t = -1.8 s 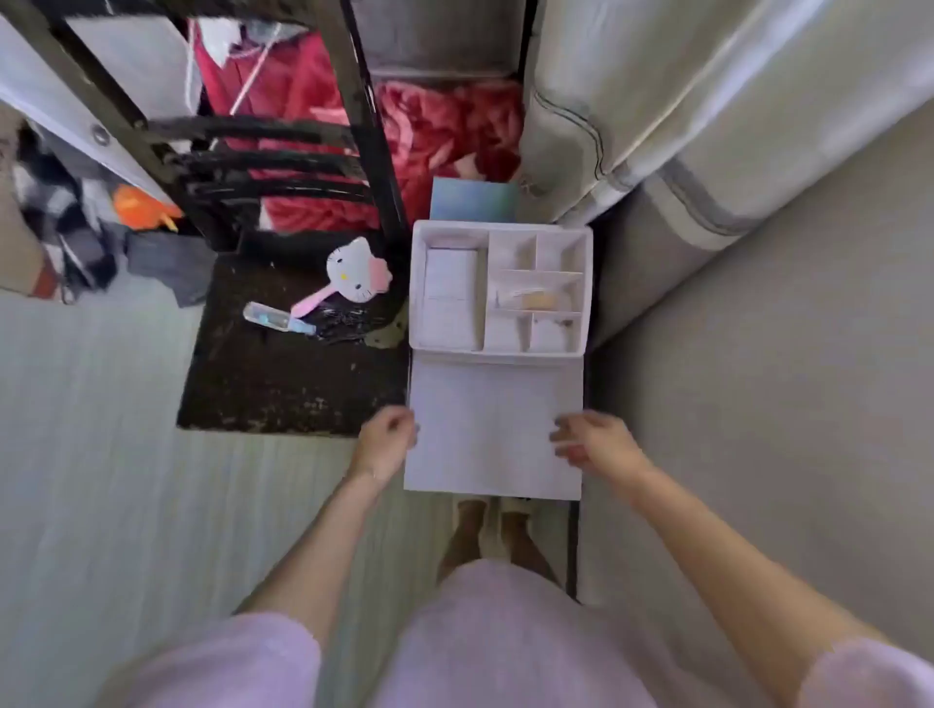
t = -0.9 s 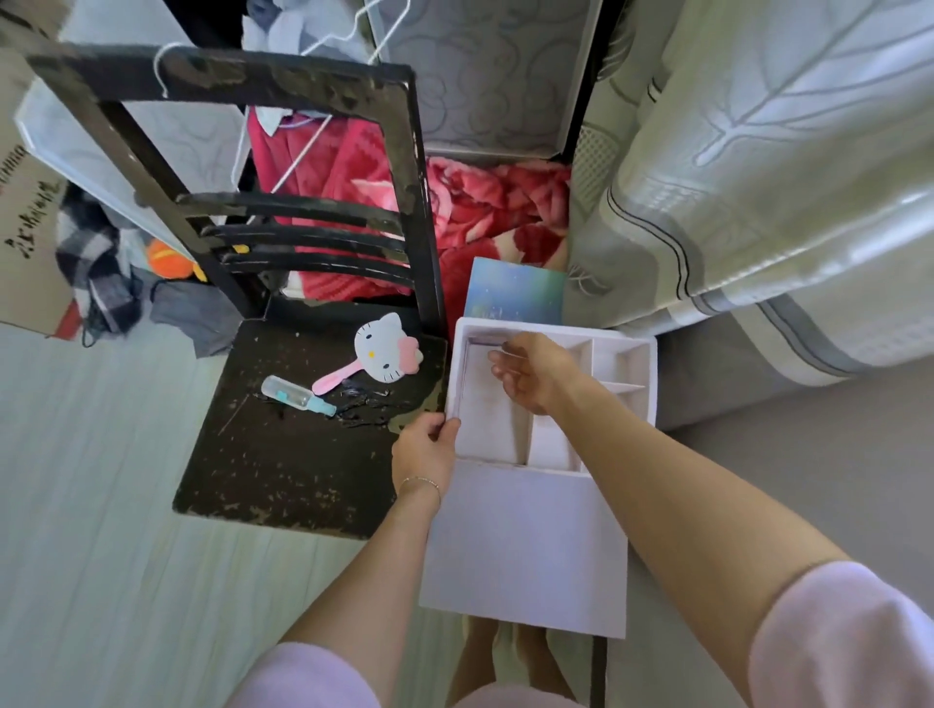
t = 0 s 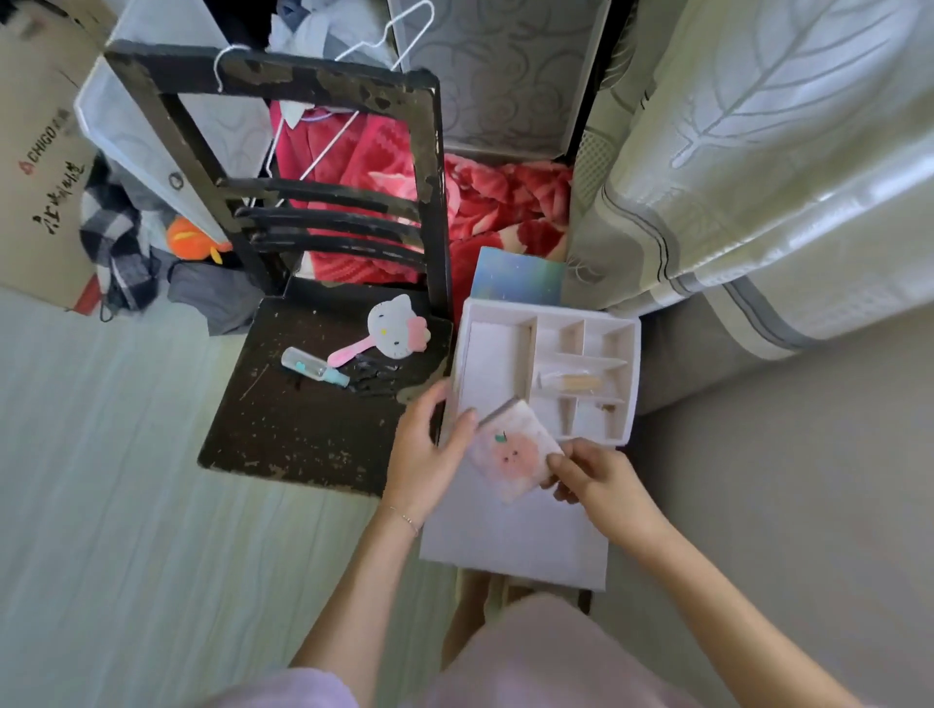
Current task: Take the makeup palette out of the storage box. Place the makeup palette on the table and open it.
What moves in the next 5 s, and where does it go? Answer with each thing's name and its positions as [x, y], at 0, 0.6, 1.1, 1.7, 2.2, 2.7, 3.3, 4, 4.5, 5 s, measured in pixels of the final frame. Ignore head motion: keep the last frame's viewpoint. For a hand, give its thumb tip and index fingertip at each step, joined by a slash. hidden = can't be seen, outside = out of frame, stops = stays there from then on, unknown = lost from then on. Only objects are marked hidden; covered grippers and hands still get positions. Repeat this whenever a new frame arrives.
small pink swatch book with peach cover: [514, 450] [450, 562] [502, 535] [180, 660] outside outside outside outside outside outside
left hand: [473, 407]/[463, 374] [398, 620]/[403, 604] outside outside outside outside outside outside outside outside
right hand: [549, 453]/[542, 472] [456, 637]/[459, 666] [498, 615]/[501, 621] outside outside outside outside outside outside outside

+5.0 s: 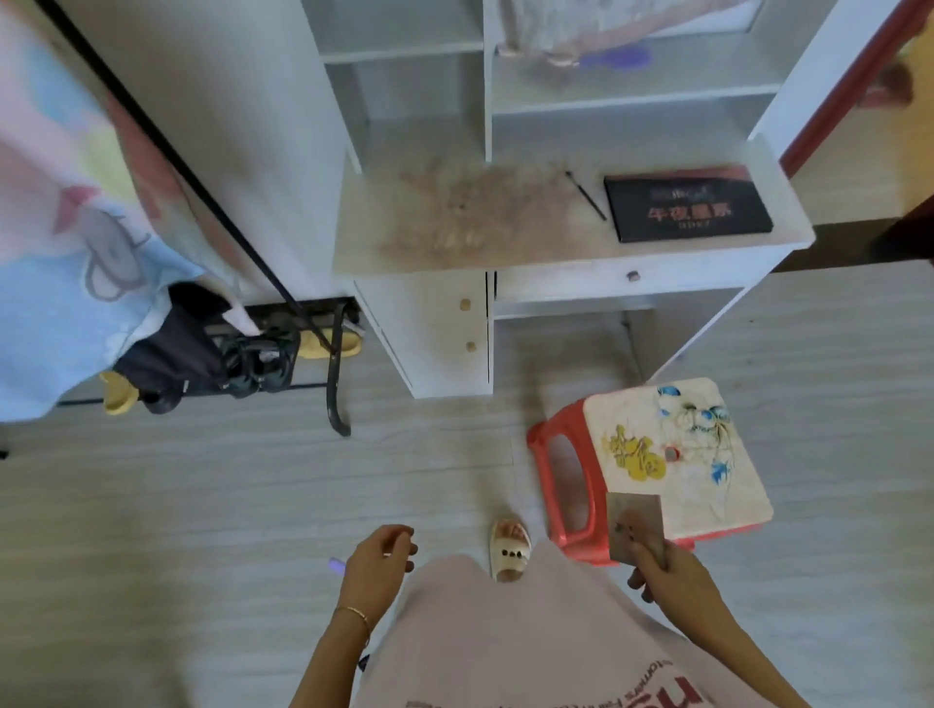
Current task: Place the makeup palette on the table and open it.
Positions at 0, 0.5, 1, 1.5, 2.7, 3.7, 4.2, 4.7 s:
small pink swatch book with peach cover: [635, 528] [586, 358] [613, 270] [656, 192] [606, 173] [536, 189] [528, 201] [550, 187]
left hand: [403, 535]/[416, 530] [387, 375]/[398, 375] [434, 229]/[444, 234] [541, 190]/[537, 182] [577, 168]/[561, 147] [529, 180]/[533, 179] [522, 193]/[506, 192] [599, 197]/[595, 188]
right hand: [631, 544]/[630, 570] [582, 355]/[579, 376] [604, 261]/[593, 280] [654, 178]/[651, 181] [621, 170]/[632, 133] [607, 180]/[606, 161] [608, 192]/[595, 188] [652, 235]/[635, 198]

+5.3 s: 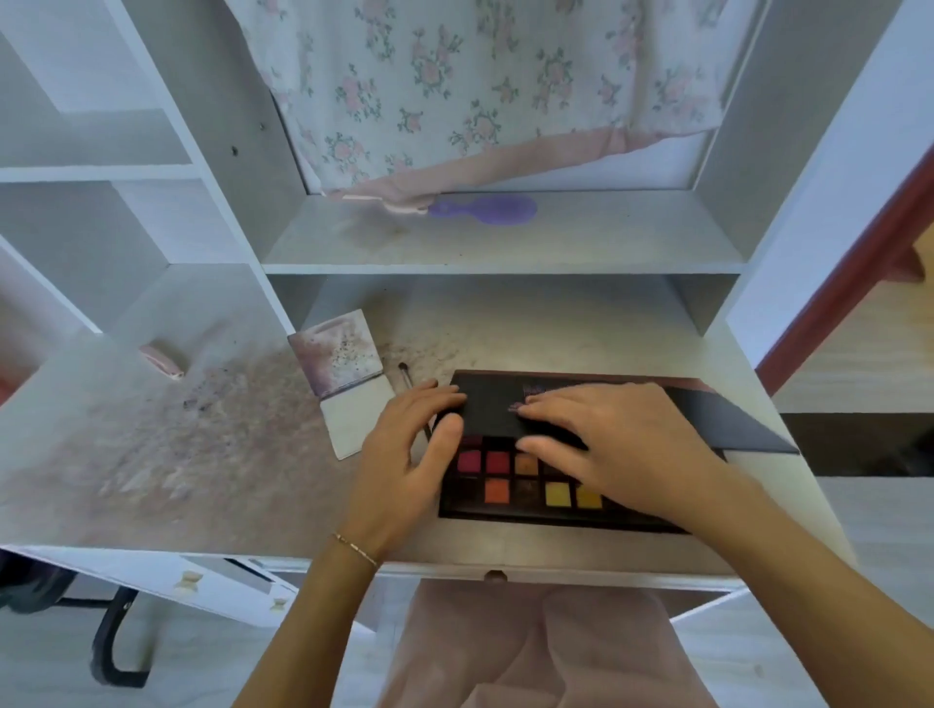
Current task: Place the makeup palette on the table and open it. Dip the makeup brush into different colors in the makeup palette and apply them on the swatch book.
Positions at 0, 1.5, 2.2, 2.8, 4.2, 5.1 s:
small pink swatch book with peach cover: [347, 385] [347, 385] [347, 385] [352, 392] [405, 396] [419, 399]
large black eyeshadow palette: [613, 450] [585, 461] [577, 401] [580, 378] stops
thin black makeup brush: [413, 391] [413, 391] [413, 391] [419, 414] [550, 436] [532, 346]
left hand: [456, 416]/[472, 392] [520, 396]/[504, 345] [497, 338]/[489, 310] [307, 402]/[302, 386] [363, 369]/[371, 373] [381, 367]/[386, 364]
right hand: [511, 435]/[499, 395] [544, 399]/[557, 349] [531, 335]/[537, 304] [403, 385]/[415, 382] [551, 419]/[535, 389] [501, 346]/[501, 359]

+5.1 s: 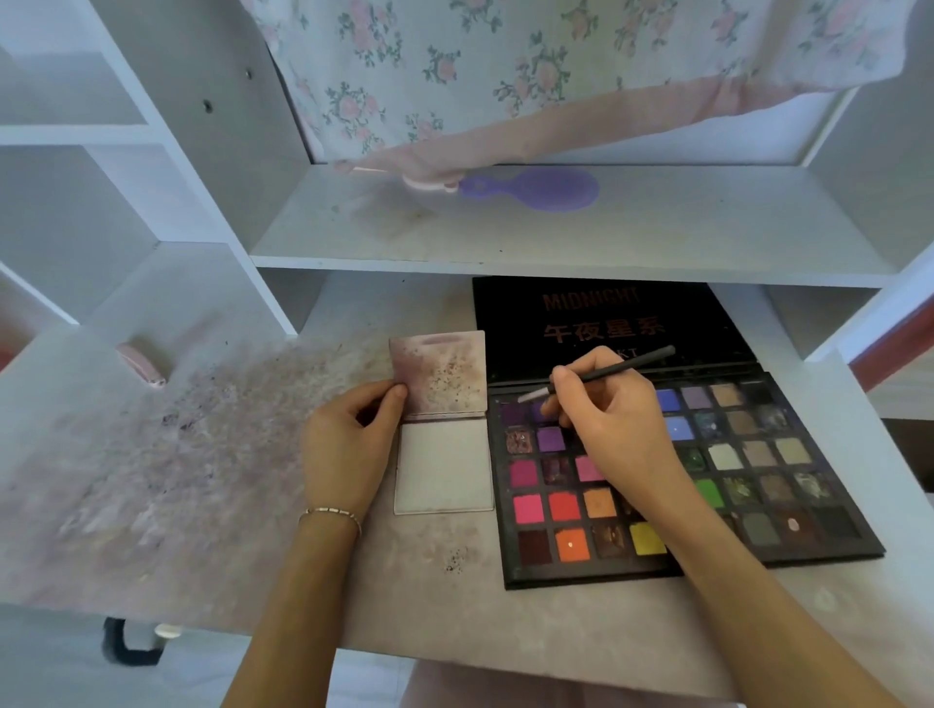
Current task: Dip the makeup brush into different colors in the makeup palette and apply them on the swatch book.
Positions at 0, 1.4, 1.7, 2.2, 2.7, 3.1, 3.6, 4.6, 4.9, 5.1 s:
thin black makeup brush: [595, 375] [585, 383] [577, 378] [472, 396] [467, 402] [468, 403] [467, 404] [520, 373] [636, 365] [650, 371]
right hand: [550, 369]/[551, 387] [543, 382]/[541, 396] [529, 377]/[527, 386] [448, 396]/[452, 399] [444, 403]/[446, 412] [442, 403]/[447, 412] [442, 404]/[447, 413] [495, 366]/[477, 371] [593, 364]/[575, 357] [607, 371]/[595, 376]

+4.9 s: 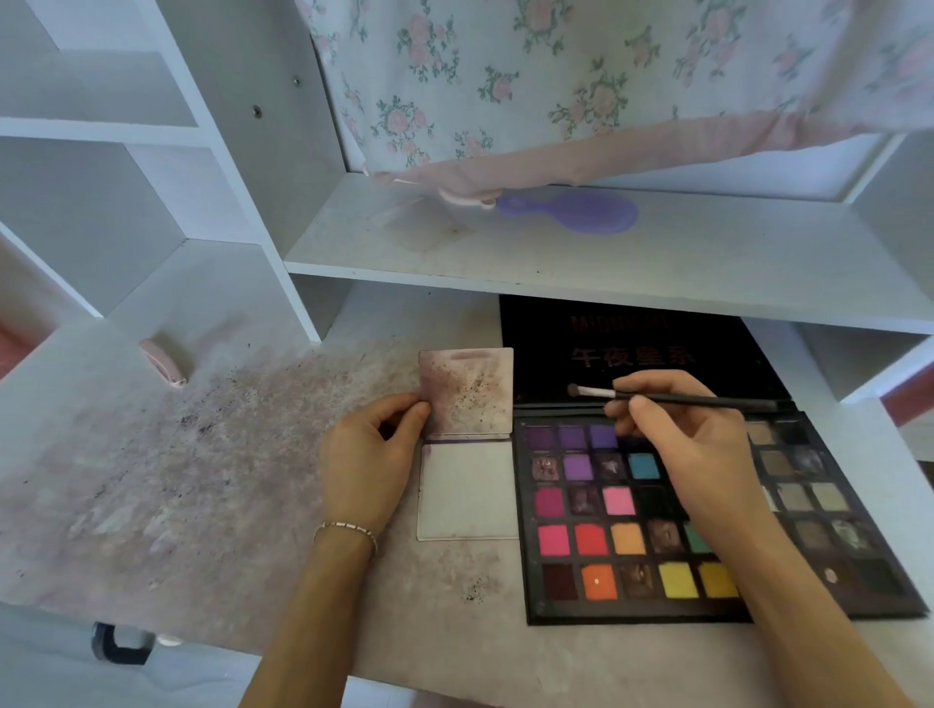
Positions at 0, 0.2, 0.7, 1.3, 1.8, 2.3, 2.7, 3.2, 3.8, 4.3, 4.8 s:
thin black makeup brush: [671, 399] [684, 405] [658, 415] [663, 413] [553, 419] [505, 426] [502, 428] [502, 431] [502, 432] [501, 430] [506, 424]
right hand: [625, 394]/[609, 386] [638, 402]/[627, 406] [612, 416]/[607, 424] [620, 415]/[614, 419] [513, 427]/[511, 431] [478, 430]/[470, 431] [474, 433]/[467, 437] [475, 436]/[469, 440] [474, 438]/[468, 443] [475, 435]/[468, 443] [478, 428]/[469, 432]

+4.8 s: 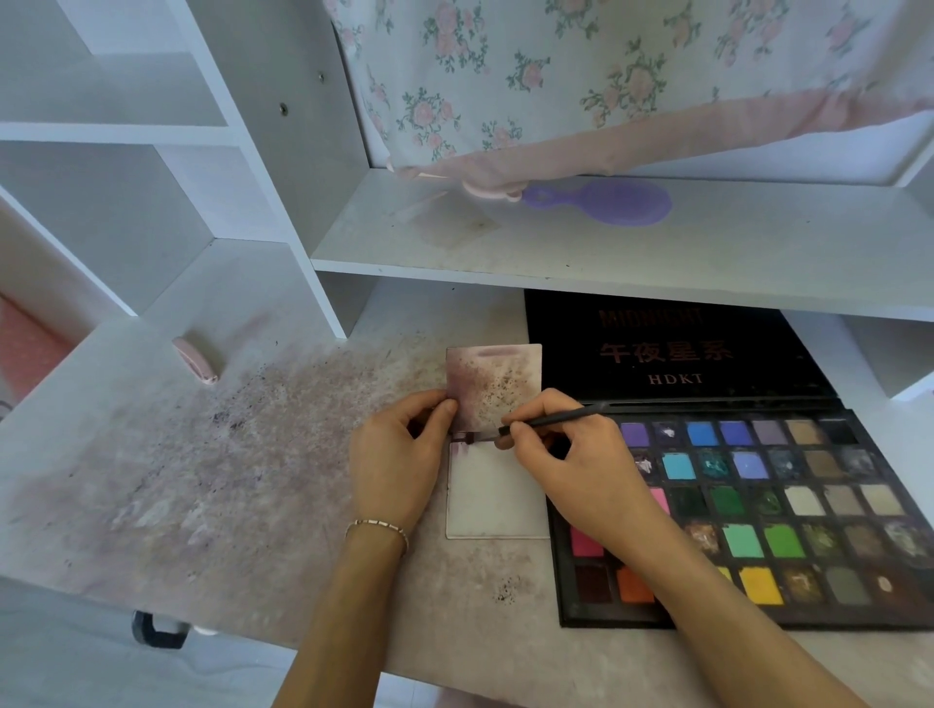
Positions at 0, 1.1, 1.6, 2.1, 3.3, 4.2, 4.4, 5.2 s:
thin black makeup brush: [537, 422] [747, 437] [741, 439] [720, 429] [546, 434] [547, 435] [545, 434] [569, 416]
right hand: [509, 426]/[500, 431] [689, 428]/[687, 426] [679, 433]/[681, 433] [663, 423]/[665, 423] [515, 436]/[510, 441] [515, 437]/[510, 442] [516, 437]/[509, 440] [534, 413]/[522, 405]

